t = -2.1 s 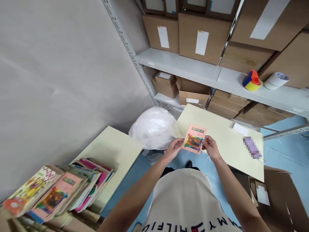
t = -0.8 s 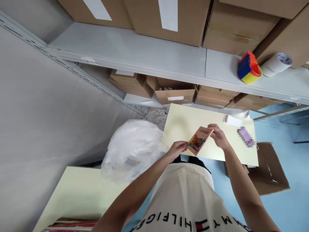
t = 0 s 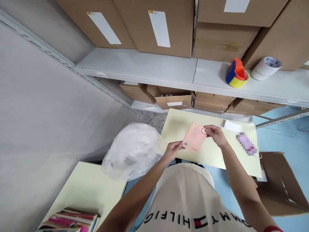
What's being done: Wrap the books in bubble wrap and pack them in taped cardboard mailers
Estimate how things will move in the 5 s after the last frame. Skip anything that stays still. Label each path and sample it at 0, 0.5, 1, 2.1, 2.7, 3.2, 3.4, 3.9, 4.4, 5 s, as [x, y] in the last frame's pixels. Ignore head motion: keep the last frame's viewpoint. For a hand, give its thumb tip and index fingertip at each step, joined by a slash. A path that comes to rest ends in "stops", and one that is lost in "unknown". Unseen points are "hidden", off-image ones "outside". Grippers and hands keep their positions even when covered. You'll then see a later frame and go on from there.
small pink book: [195, 137] [194, 137] [192, 137] [191, 131] [173, 127] [173, 121] [173, 119] stops
left hand: [184, 143]/[186, 144] [182, 142]/[182, 141] [183, 142]/[185, 142] [185, 140]/[182, 135] [169, 134]/[170, 133] [169, 129]/[169, 126] [169, 128]/[169, 124] [169, 129]/[170, 124] [170, 131]/[169, 125] [163, 156]/[162, 152]
right hand: [204, 129]/[203, 128] [207, 130]/[203, 127] [202, 129]/[200, 130] [197, 137]/[198, 132] [178, 131]/[179, 130] [178, 129]/[178, 126] [178, 128]/[178, 124] [178, 129]/[178, 124] [177, 138]/[181, 128] [183, 150]/[182, 143]

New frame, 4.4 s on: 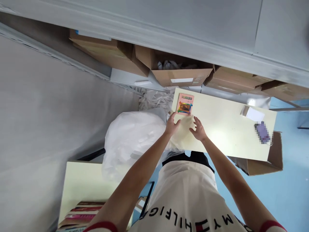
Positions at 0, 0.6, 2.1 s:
left hand: [181, 120]/[178, 112] [177, 152]/[175, 147] unknown
right hand: [190, 129]/[193, 116] [201, 147]/[198, 136] [150, 169]/[145, 163]

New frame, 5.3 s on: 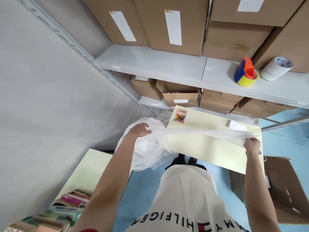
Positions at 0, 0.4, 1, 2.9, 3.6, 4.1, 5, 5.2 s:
small pink book: [180, 116] [180, 116] [180, 116] [181, 117] [212, 144] [210, 146] stops
white bubble wrap sheet: [200, 133] [197, 139] [193, 145] [187, 140] stops
left hand: [153, 130]/[151, 127] [187, 145]/[192, 137] [178, 148]/[181, 150] unknown
right hand: [242, 136]/[241, 140] [229, 144]/[227, 148] [230, 153]/[233, 153] [184, 119]/[185, 118] [217, 148]/[217, 146] [215, 150]/[214, 150] [221, 158]/[228, 153] [222, 155]/[229, 152]

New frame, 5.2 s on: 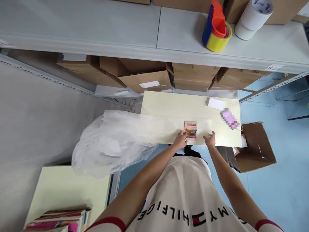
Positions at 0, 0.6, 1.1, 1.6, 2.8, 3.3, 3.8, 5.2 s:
small pink book: [190, 130] [190, 127] [191, 128] [184, 127] [176, 127] [175, 130] [184, 126] [165, 123]
white bubble wrap sheet: [165, 130] [164, 130] [166, 129] [163, 128] [157, 131] [157, 133] [166, 128] [162, 125]
right hand: [204, 136]/[211, 130] [187, 136]/[186, 135] [194, 135]/[197, 131] [181, 135]/[184, 131] [173, 138]/[176, 132] [180, 136]/[183, 131] [184, 132]/[188, 128] [164, 137]/[166, 129]

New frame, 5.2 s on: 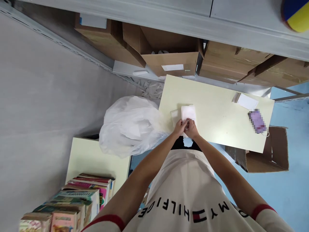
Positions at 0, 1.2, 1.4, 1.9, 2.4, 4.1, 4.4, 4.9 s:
small pink book: [188, 115] [173, 86] [172, 85] [172, 86] [166, 88] hidden hidden hidden
white bubble wrap sheet: [184, 117] [171, 88] stops
left hand: [187, 121]/[186, 123] [169, 102]/[170, 91] [168, 101]/[169, 91] [169, 103]/[169, 91] [165, 117]/[158, 104] outside outside outside
right hand: [183, 129]/[185, 120] [176, 104]/[177, 95] [176, 104]/[177, 95] [175, 105]/[177, 94] [179, 117]/[181, 107] outside outside outside

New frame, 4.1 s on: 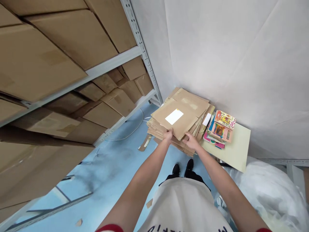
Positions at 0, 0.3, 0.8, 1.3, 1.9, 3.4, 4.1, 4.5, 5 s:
brown cardboard mailer box: [180, 113] [175, 119] [179, 134] [229, 194] outside outside outside outside outside
left hand: [173, 128]/[172, 129] [166, 132]/[164, 134] [154, 140]/[154, 134] [217, 162]/[223, 152] outside outside outside outside outside
right hand: [183, 141]/[183, 133] [194, 127]/[194, 121] [211, 120]/[211, 119] [280, 231]/[274, 220] unknown

